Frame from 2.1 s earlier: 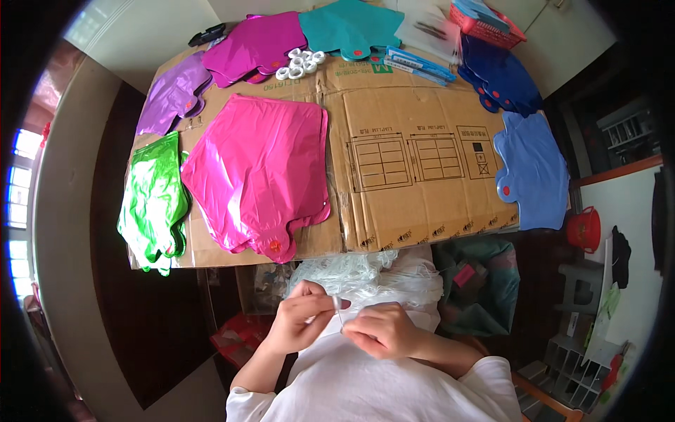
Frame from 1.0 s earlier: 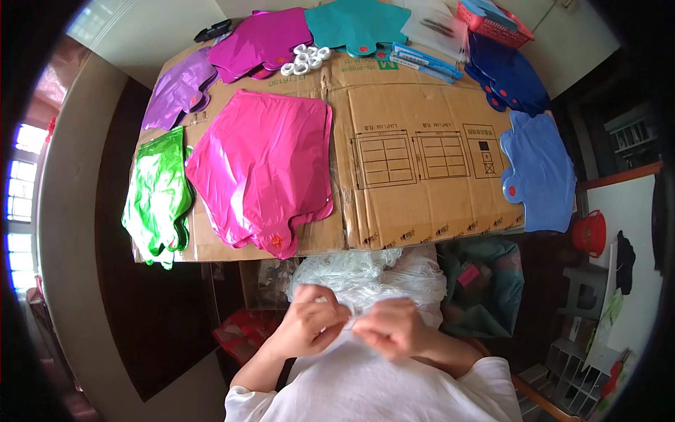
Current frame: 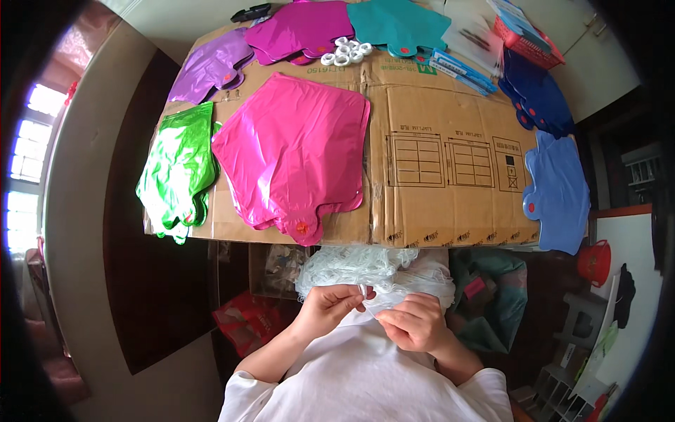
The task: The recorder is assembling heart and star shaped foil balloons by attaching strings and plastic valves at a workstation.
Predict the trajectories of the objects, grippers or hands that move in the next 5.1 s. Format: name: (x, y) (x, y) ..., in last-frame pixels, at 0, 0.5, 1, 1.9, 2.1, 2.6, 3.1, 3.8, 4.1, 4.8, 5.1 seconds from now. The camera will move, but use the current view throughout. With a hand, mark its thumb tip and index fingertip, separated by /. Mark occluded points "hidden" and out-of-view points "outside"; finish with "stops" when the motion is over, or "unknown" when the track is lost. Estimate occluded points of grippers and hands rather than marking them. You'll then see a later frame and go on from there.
white ribbon coil: (364, 291) (367, 299) (372, 303) (369, 301) (361, 281) (362, 290) (364, 275) (370, 303) (369, 296) (368, 261) (367, 164)
left hand: (360, 297)/(368, 297) (364, 308)/(371, 305) (361, 312)/(367, 303) (359, 306)/(372, 300) (356, 293)/(368, 282) (358, 298)/(369, 295) (358, 286)/(371, 276) (368, 312)/(374, 308) (370, 308)/(375, 300) (363, 266)/(348, 245) (278, 200)/(263, 197)
right hand: (383, 318)/(381, 315) (379, 291)/(379, 288) (380, 297)/(380, 293) (376, 292)/(376, 286) (367, 300)/(369, 294) (371, 285)/(370, 280) (375, 288)/(361, 287) (373, 316)/(377, 298) (372, 307)/(378, 291) (377, 258)/(376, 255) (378, 155)/(376, 157)

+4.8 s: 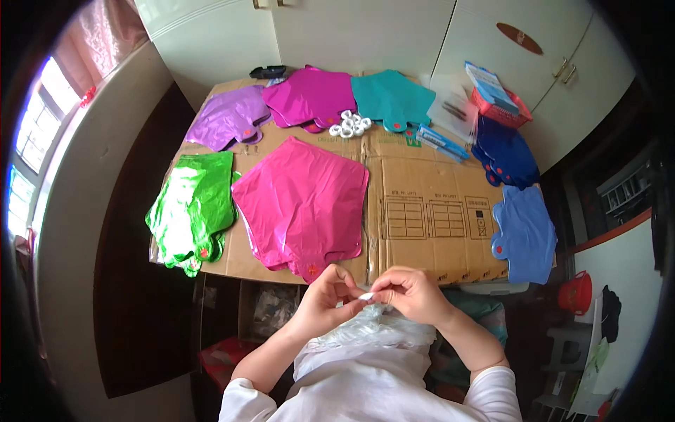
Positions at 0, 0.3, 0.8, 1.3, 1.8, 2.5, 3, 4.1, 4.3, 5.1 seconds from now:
white ribbon coil: (367, 296) (368, 220) (375, 128) stops
white ribbon coil: hidden hidden hidden hidden hidden hidden (392, 316) (224, 253) (218, 268) (393, 343)
bundle of white ribbons: (369, 326) (369, 326) (369, 326) (369, 326) (371, 326) (362, 323) (381, 316) (383, 303) stops
left hand: (362, 301)/(351, 284) (300, 244)/(287, 241) (278, 279)/(268, 279) (332, 334)/(336, 321) (346, 288)/(344, 271) (312, 300)/(308, 283) (349, 313)/(338, 314) (149, 198)/(170, 201) (94, 187)/(104, 200) (387, 352)/(388, 347)
right hand: (374, 294)/(374, 292) (377, 213)/(374, 215) (373, 126)/(378, 126) (395, 142)/(391, 142) (429, 322)/(424, 318) (392, 309)/(396, 308) (425, 325)/(429, 315) (375, 326)/(375, 327) (378, 333)/(377, 333) (411, 339)/(417, 317)

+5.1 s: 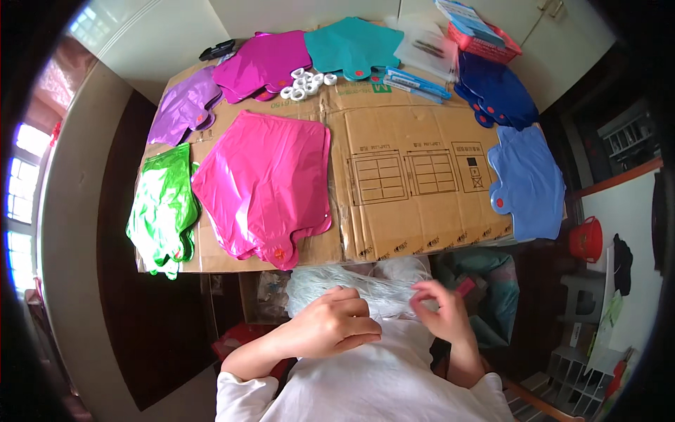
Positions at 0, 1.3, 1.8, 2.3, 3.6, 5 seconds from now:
white ribbon coil: (380, 327) (340, 305) (346, 332) (341, 319) (280, 319) hidden
left hand: (374, 338)/(374, 332) (333, 308)/(344, 300) (337, 335)/(344, 334) (329, 322)/(337, 316) (268, 316)/(275, 321) unknown
right hand: (407, 313)/(412, 287) (350, 333)/(348, 331) (355, 310)/(354, 310) (353, 320)/(351, 322) (312, 322)/(313, 320) (301, 278)/(300, 267)

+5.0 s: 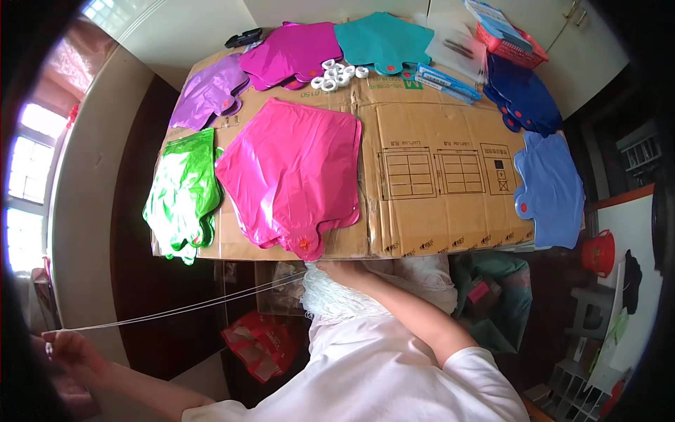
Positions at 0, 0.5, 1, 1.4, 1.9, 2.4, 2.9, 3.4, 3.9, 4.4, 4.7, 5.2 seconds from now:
white ribbon coil: (50, 348) (51, 346) (50, 325) (170, 325) (321, 311) (352, 299) (330, 330) (366, 325) (359, 306) (351, 318) (357, 316) (359, 326)
left hand: (54, 352)/(49, 342) (57, 361)/(56, 353) (64, 338)/(67, 331) (182, 347)/(164, 331) (314, 313)/(314, 304) (343, 304)/(351, 302) (326, 335)/(334, 335) (357, 331)/(365, 328) (353, 314)/(361, 307) (351, 329)/(361, 324) (356, 322)/(360, 318) (356, 331)/(367, 327)
right hand: (319, 270)/(319, 259) (307, 292)/(295, 289) (613, 280)/(610, 272) (540, 303)/(548, 274) (382, 342)/(380, 341) (374, 343)/(370, 342) (368, 320)/(365, 314) (377, 328)/(375, 326) (365, 338)/(365, 335) (365, 327)/(365, 326) (365, 330)/(364, 329) (377, 321)/(371, 320)

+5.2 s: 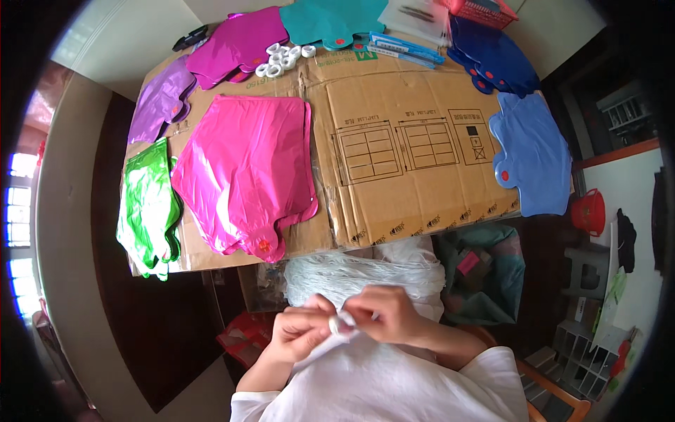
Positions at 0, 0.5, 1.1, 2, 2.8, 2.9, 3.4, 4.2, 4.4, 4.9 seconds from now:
white ribbon coil: (335, 325) (344, 311) (343, 309) (342, 307) (331, 299) (339, 300) (343, 306) (337, 299) (335, 301) (345, 319)
left hand: (333, 330)/(343, 326) (336, 319)/(344, 313) (343, 318)/(349, 313) (346, 316)/(350, 310) (329, 307)/(338, 301) (334, 306)/(343, 298) (344, 317)/(347, 306) (341, 306)/(345, 302) (340, 306)/(345, 305) (349, 325)/(349, 318)
right hand: (354, 316)/(348, 317) (365, 312)/(357, 313) (363, 296)/(359, 294) (356, 302)/(351, 296) (350, 311)/(345, 309) (355, 312)/(352, 311) (352, 300)/(354, 296) (354, 298)/(352, 292) (346, 308)/(339, 302) (352, 319)/(355, 312)

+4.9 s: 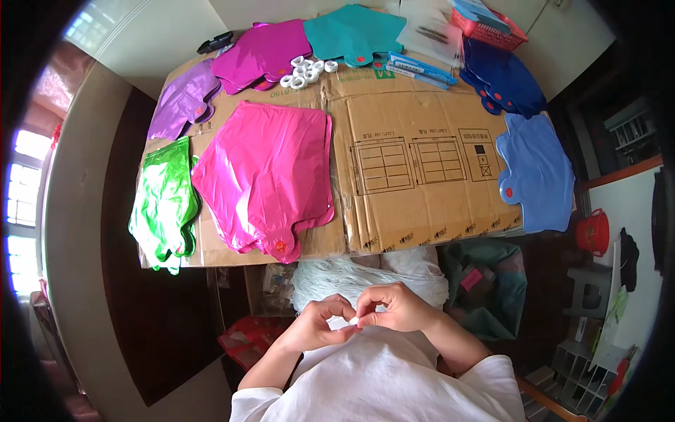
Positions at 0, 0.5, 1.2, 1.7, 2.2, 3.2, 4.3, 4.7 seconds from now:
white ribbon coil: (353, 321) (351, 314) (321, 240) (336, 78) (329, 73) stops
left hand: (354, 329)/(355, 322) (354, 322)/(348, 302) (295, 257)/(269, 235) (260, 270)/(256, 268) (265, 276)/(261, 273) outside (264, 418)/(272, 416) (84, 318)/(99, 331)
right hand: (358, 323)/(361, 316) (354, 313)/(358, 303) (349, 238)/(348, 233) (345, 84)/(350, 84) (343, 77)/(341, 69) (379, 271)/(382, 271) (325, 367)/(311, 348) (405, 335)/(406, 332)

